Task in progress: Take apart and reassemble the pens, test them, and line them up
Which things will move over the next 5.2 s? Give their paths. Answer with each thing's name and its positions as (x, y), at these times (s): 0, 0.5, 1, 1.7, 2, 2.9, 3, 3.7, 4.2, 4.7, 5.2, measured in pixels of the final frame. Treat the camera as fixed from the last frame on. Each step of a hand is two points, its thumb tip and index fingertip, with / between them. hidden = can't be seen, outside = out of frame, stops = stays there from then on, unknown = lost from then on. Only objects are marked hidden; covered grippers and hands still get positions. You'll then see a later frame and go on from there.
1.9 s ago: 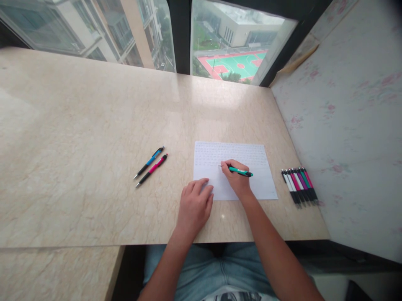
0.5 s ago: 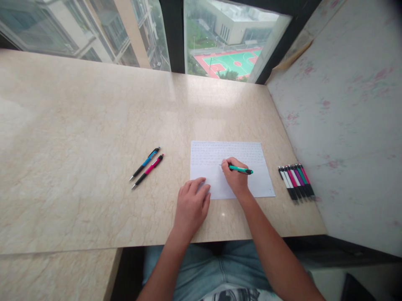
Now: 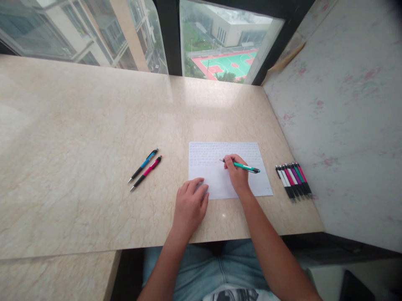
green pen: (242, 166) (243, 174) (262, 189) (261, 193) (260, 194) (272, 192) (282, 194) (289, 183) (292, 183) (296, 190) (296, 190)
left hand: (205, 194)/(209, 188) (205, 193)/(208, 188) (205, 192)/(208, 188) (206, 193)/(208, 188) (206, 193)/(208, 188) (205, 192)/(207, 187) (205, 192)/(207, 187) (206, 192)/(207, 187) (206, 192)/(207, 188) (206, 193)/(208, 188) (198, 200)/(201, 193)
right hand: (227, 156)/(225, 163) (230, 174)/(236, 158) (248, 182)/(244, 169) (247, 185)/(251, 163) (245, 185)/(248, 165) (251, 184)/(249, 178) (257, 187)/(255, 179) (282, 187)/(278, 181) (283, 186)/(281, 181) (276, 186)/(272, 181) (247, 187)/(244, 183)

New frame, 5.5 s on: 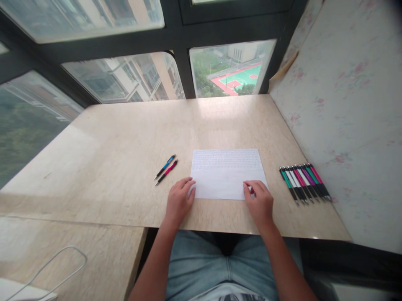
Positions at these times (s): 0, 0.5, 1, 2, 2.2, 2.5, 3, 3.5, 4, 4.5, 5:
pink pen (barrel with clip): (168, 171) (175, 176) (189, 176) (210, 188) (209, 189) (209, 188) (206, 187) (206, 186) (207, 186) (207, 187) (196, 184)
left hand: (193, 189)/(196, 183) (171, 178)/(173, 174) (192, 179)/(191, 178) (217, 192)/(219, 189) (217, 192)/(219, 190) (218, 192)/(219, 190) (214, 190)/(215, 188) (214, 190)/(215, 187) (215, 190)/(215, 187) (215, 190)/(215, 186) (204, 184)/(205, 183)
right hand: (246, 185)/(242, 184) (251, 185)/(247, 185) (250, 184)/(248, 185) (234, 190)/(236, 204) (234, 190)/(235, 204) (233, 190)/(234, 204) (230, 193)/(231, 199) (231, 193)/(229, 192) (233, 190)/(230, 197) (232, 190)/(230, 196) (225, 176)/(222, 178)

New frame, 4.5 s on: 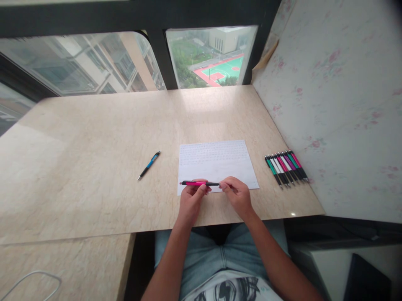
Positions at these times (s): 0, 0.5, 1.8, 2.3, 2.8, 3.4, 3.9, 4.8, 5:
pink pen (barrel with clip): (196, 183) (185, 181) (188, 182) (188, 181) (187, 181) (194, 183) stops
silver pen tip cone: hidden (212, 170) (201, 167) stops
black rubber grip sleeve: hidden (198, 180) (206, 182) (223, 176) (203, 168) stops
left hand: (205, 185)/(205, 182) (193, 181)/(194, 180) (200, 183)/(200, 180) (197, 182)/(197, 179) (197, 182)/(197, 180) (199, 182)/(202, 181) stops
right hand: (222, 184)/(220, 190) (214, 170)/(211, 172) (209, 181)/(207, 185) (228, 179)/(223, 177) (210, 167)/(209, 166) (214, 182)/(216, 194) (215, 182)/(216, 191) (218, 183)/(218, 188) (216, 184)/(215, 183)

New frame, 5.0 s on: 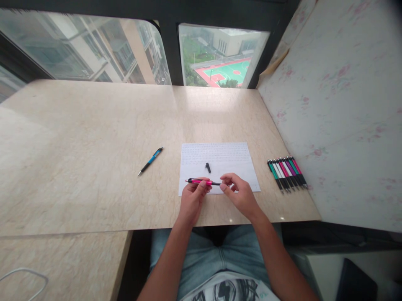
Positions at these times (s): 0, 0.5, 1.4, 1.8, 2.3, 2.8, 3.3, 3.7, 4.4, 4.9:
black lower pen tube: (216, 184) (221, 183) (232, 177) (219, 168) (210, 168) stops
thin ink refill: hidden hidden (209, 179) (211, 180) (214, 180) (217, 182) (215, 179) (215, 180) (230, 174) (214, 171)
left hand: (205, 181)/(207, 180) (204, 181)/(206, 180) (193, 178)/(197, 177) (196, 178)/(199, 178) (199, 178)/(203, 178) stops
right hand: (222, 184)/(220, 183) (223, 185)/(222, 181) (238, 180)/(236, 178) (222, 171)/(221, 170) (227, 174)/(219, 181) (223, 184)/(222, 186) (220, 171)/(219, 173) (225, 168)/(218, 173) (236, 182)/(233, 181) (220, 178)/(217, 180)

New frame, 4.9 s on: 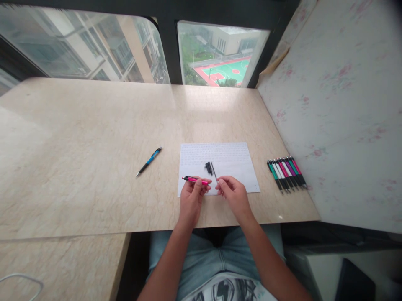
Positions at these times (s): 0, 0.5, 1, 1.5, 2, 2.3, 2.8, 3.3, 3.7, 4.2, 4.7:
pink pen (barrel with clip): (197, 181) (205, 184) (200, 183) (201, 183) (210, 185) (217, 185) (222, 168) stops
left hand: (201, 180)/(202, 180) (211, 185)/(210, 186) (206, 182)/(206, 183) (206, 182)/(207, 184) (216, 189)/(215, 187) (220, 193)/(220, 189) (218, 189)/(218, 187) (217, 190)/(217, 184) (217, 189)/(217, 184) (217, 196)/(219, 206) (218, 193)/(218, 204)
right hand: (220, 179)/(217, 181) (218, 185)/(212, 188) (220, 171)/(218, 172) (223, 173)/(218, 174) (215, 189)/(210, 183) (219, 188)/(214, 184) (220, 169)/(221, 172) (223, 170)/(224, 168) (224, 171)/(223, 171) (223, 196)/(228, 208) (221, 195)/(225, 207)

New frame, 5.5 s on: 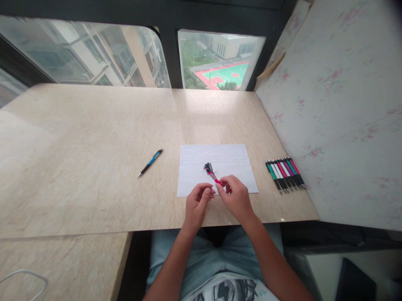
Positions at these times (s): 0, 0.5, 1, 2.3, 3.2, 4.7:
pink pen (barrel with clip): (214, 177) (202, 184) (202, 185) (196, 186) (195, 185) (200, 186)
thin ink refill: (212, 170) (212, 170) (212, 170) (212, 170) (214, 169) (219, 189)
small pen spring: hidden hidden (214, 172) (208, 188) hidden hidden
left hand: (210, 189)/(212, 188) (206, 187)/(208, 189) (205, 187)/(208, 188) (200, 187)/(201, 187) (198, 186)/(201, 186) (205, 188)/(206, 186)
right hand: (220, 184)/(219, 185) (220, 180)/(217, 182) (216, 172)/(216, 173) (210, 189)/(206, 189) (220, 175)/(221, 179) (228, 190)/(226, 192)

